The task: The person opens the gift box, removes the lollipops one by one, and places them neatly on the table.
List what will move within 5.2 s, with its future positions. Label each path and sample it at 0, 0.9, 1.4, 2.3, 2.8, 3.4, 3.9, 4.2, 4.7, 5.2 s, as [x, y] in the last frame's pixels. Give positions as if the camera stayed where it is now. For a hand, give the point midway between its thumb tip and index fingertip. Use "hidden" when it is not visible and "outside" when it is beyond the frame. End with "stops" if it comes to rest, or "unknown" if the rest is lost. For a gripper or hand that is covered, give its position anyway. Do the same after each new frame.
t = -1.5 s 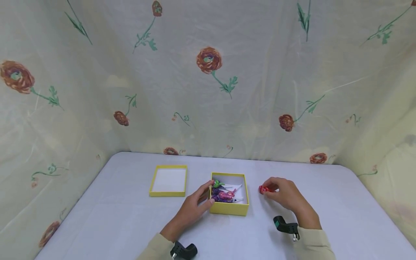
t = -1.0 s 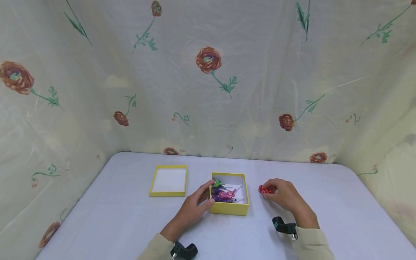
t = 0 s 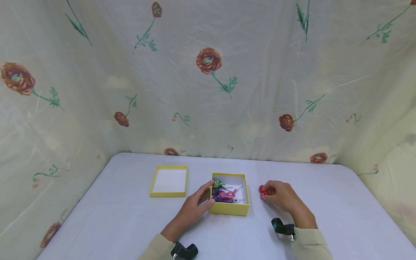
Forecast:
right hand: [263, 190] [262, 189] [263, 189] [260, 183] [253, 181] [236, 182] [226, 189] stops

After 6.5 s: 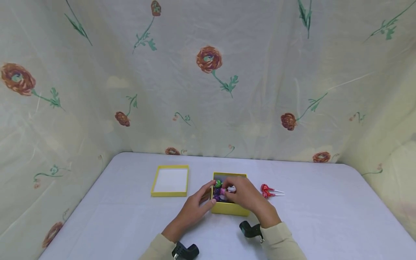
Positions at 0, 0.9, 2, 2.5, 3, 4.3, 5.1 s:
pink lollipop: [224, 191] [232, 184] [264, 191] [267, 198] stops
right hand: [226, 187] [234, 180] [263, 187] [266, 193] [265, 196] [267, 197] [264, 195]

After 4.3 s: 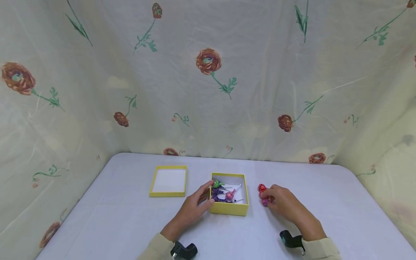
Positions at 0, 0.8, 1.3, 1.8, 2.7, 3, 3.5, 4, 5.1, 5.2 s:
right hand: [264, 197] [262, 195] [257, 192] [248, 186] [232, 187] [232, 188] [230, 191] stops

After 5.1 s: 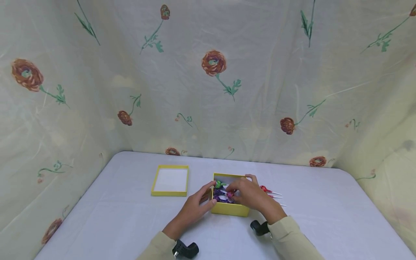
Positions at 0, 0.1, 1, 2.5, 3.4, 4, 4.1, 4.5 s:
pink lollipop: [231, 194] [231, 194] [232, 187] [269, 197] [271, 206] [269, 208] stops
right hand: [231, 191] [231, 191] [232, 184] [267, 193] [269, 203] stops

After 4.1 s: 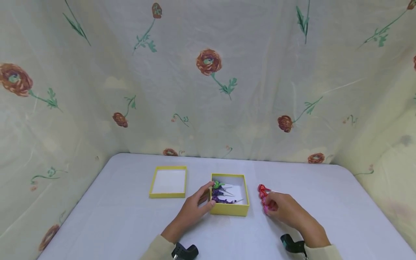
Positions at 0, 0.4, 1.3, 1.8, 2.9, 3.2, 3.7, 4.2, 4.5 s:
right hand: [265, 204] [265, 204] [268, 204] [264, 201] [236, 182] [231, 180] [222, 179] stops

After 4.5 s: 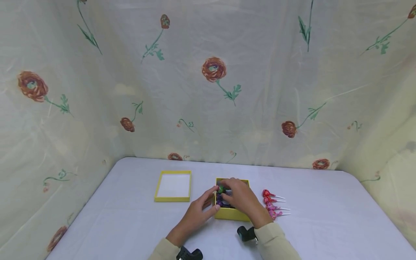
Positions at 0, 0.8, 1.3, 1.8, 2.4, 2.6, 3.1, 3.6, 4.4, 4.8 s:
green lollipop: [222, 190] [223, 191] [223, 187] [223, 186] [224, 184] [224, 184] [235, 186] [258, 197] [280, 218] [280, 222]
right hand: [224, 185] [224, 187] [225, 184] [225, 183] [225, 180] [227, 179] [236, 183] [257, 193] [276, 213] [276, 217]

